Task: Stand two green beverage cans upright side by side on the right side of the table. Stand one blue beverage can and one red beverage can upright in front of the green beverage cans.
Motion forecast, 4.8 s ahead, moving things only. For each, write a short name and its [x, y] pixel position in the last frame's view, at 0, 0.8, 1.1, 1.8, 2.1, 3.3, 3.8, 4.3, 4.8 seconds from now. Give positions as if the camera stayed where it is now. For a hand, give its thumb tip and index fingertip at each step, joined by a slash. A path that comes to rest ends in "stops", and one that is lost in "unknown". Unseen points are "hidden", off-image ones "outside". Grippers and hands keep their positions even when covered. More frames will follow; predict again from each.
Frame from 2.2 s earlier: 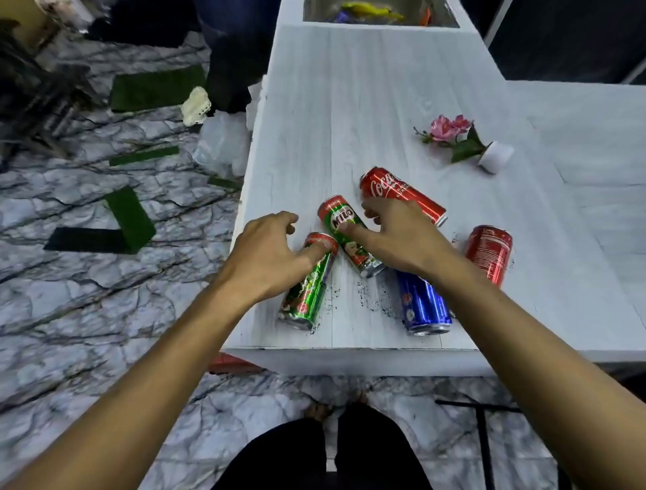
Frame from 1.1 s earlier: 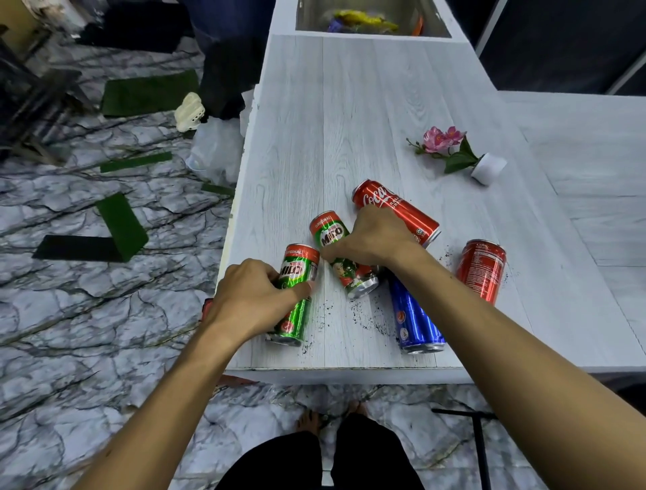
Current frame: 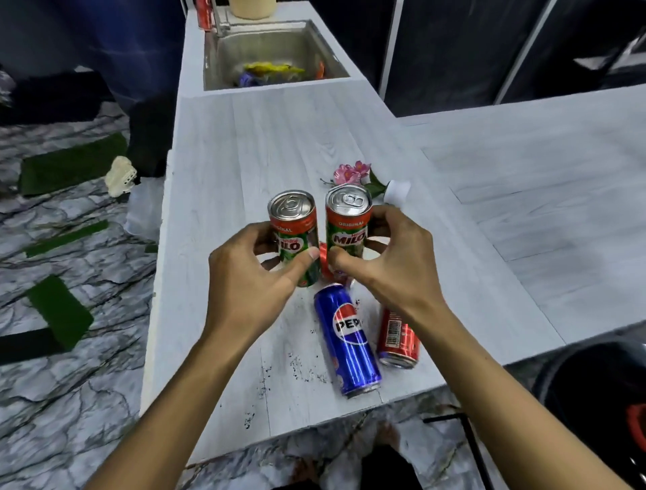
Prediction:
green Milo can: [296, 238] [473, 171] [482, 149] [497, 136] stops
green Milo can: [347, 230] [515, 167] [524, 146] [533, 135] [531, 138] [526, 141] stops
left hand: [314, 248]/[283, 223] [490, 179]/[466, 162] [500, 155]/[475, 142] [516, 138]/[489, 127] [518, 140]/[491, 129] [514, 195]/[482, 177] [474, 221]/[441, 192] [412, 260]/[373, 228] [358, 299]/[311, 285]
right hand: [331, 247]/[356, 214] [502, 182]/[522, 160] [514, 156]/[532, 140] [525, 141]/[541, 128] [524, 144]/[539, 131] [540, 183]/[548, 172] [498, 215]/[509, 196] [436, 262]/[457, 234] [412, 298]/[437, 297]

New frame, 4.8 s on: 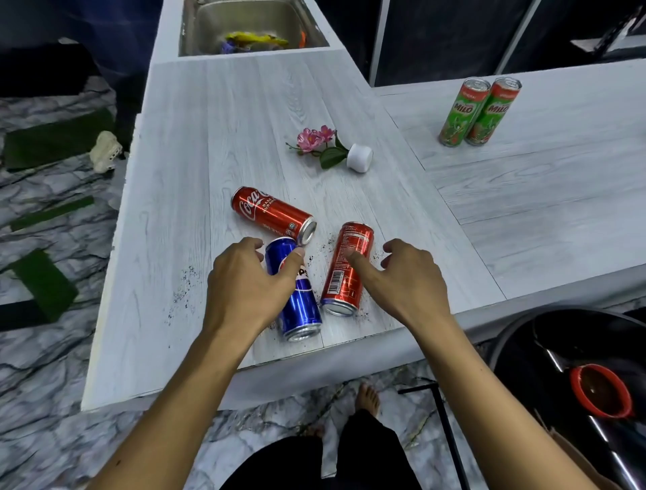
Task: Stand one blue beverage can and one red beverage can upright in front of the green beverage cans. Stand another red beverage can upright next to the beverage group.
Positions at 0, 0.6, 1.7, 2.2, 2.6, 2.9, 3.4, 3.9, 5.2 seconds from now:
blue Pepsi can: [294, 289] [293, 288] [345, 254] [445, 187] [487, 147] [489, 128] [486, 121] [481, 122] [478, 126]
red Coca-Cola can: [347, 269] [348, 268] [396, 250] [484, 193] [524, 153] [526, 131] [519, 124] [517, 125] [507, 135]
left hand: [297, 246]/[258, 236] [315, 270]/[273, 282] [366, 268]/[335, 235] [462, 207]/[429, 174] [504, 164]/[472, 137] [506, 140]/[473, 119] [502, 130]/[470, 112] [495, 135]/[458, 114] [289, 209]/[275, 182]
right hand: [352, 248]/[383, 252] [324, 259]/[357, 264] [378, 264]/[404, 246] [465, 208]/[491, 187] [507, 167]/[531, 149] [511, 142]/[533, 127] [505, 133]/[523, 122] [501, 143]/[525, 131] [310, 208]/[324, 174]

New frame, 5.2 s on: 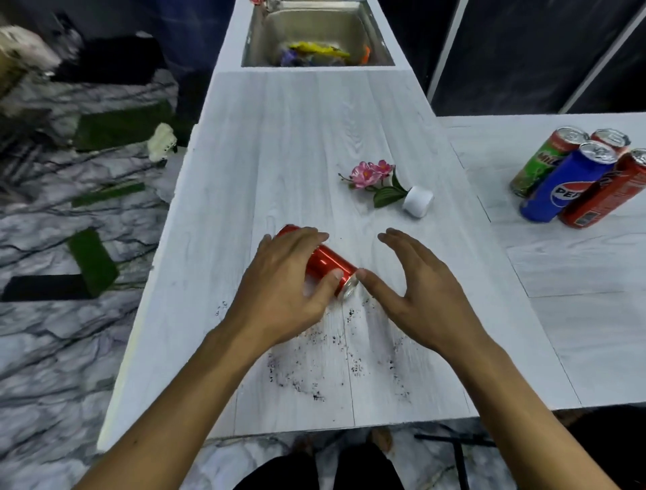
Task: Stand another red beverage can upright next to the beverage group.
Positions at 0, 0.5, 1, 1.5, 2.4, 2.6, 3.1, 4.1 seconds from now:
red Coca-Cola can: [321, 261] [321, 261] [309, 252] [308, 252] [367, 262] [407, 265] [524, 271] [638, 218]
left hand: [339, 271]/[326, 233] [283, 277]/[270, 234] [286, 295]/[275, 251] [282, 298]/[273, 257] [319, 300]/[312, 255] [347, 297]/[342, 251] [454, 289]/[449, 241] [571, 263]/[554, 219]
right hand: [362, 271]/[381, 229] [312, 258]/[337, 219] [296, 267]/[326, 234] [296, 268]/[320, 246] [349, 280]/[379, 251] [386, 287]/[419, 255] [508, 286]/[550, 261] [631, 219]/outside

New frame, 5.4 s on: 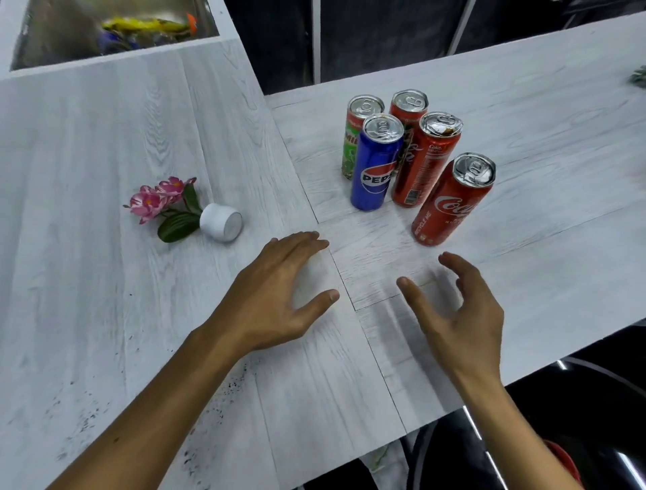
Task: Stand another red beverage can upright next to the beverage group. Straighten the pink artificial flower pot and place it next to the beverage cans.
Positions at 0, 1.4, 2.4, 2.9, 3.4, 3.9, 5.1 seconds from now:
pink artificial flower in white pot: [184, 213] [181, 212] [218, 214] [278, 163] stops
left hand: [338, 292]/[326, 235] [143, 303]/[139, 255] [152, 305]/[149, 256] [196, 281]/[194, 231] [215, 270]/[212, 223] [226, 262]/[222, 218] [340, 429]/[362, 358]
right hand: [405, 281]/[445, 252] [189, 242]/[220, 202] [203, 248]/[225, 226] [257, 185]/[283, 174] [262, 186]/[285, 179] [273, 203]/[306, 180] [365, 443]/[403, 386]

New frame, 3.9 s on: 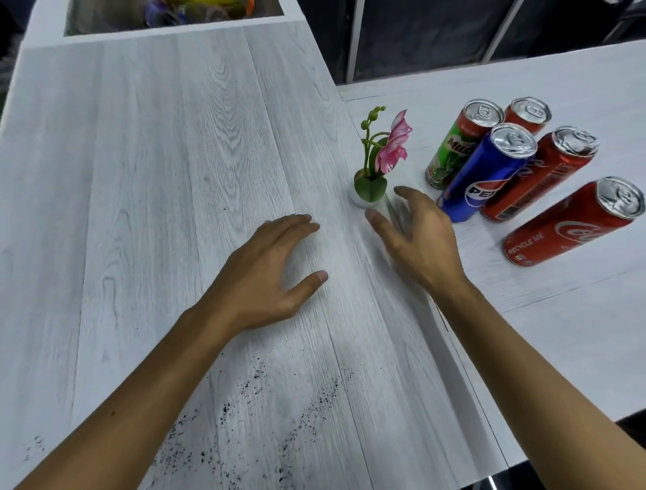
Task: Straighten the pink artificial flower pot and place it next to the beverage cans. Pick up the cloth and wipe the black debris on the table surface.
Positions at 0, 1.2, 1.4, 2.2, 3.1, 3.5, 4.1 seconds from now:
left hand: [325, 272]/[316, 221] [465, 467]/[487, 393] outside/[563, 488] outside outside outside outside
right hand: [370, 210]/[398, 186] [491, 484]/[527, 426] outside outside outside outside outside

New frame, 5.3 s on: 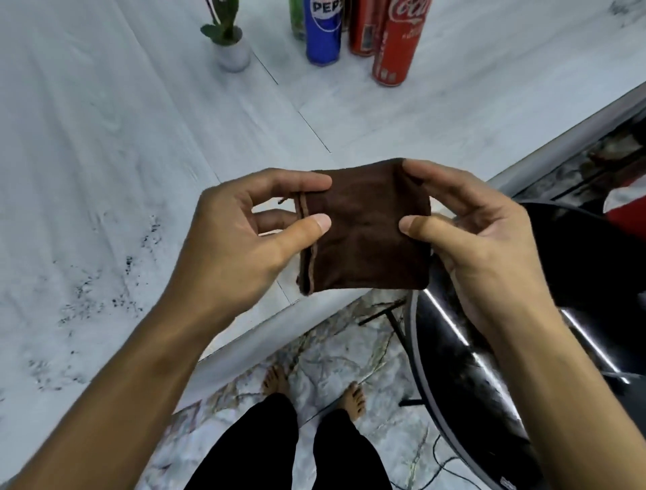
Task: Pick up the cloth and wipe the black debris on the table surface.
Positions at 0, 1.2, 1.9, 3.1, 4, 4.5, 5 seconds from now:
brown folded cloth: [363, 227] [300, 233] [306, 226] [248, 281] [205, 238] [182, 320] [262, 278]
left hand: [324, 225]/[327, 186] [211, 207]/[209, 171] [185, 166]/[204, 127] [152, 178]/[178, 140] [92, 176]/[122, 146] [67, 205]/[99, 169] [50, 218]/[85, 179]
right hand: [405, 224]/[410, 168] [291, 222]/[307, 191] [246, 211]/[276, 171] [174, 282]/[200, 230] [111, 226]/[135, 183] [86, 327]/[103, 274] [176, 265]/[223, 226]

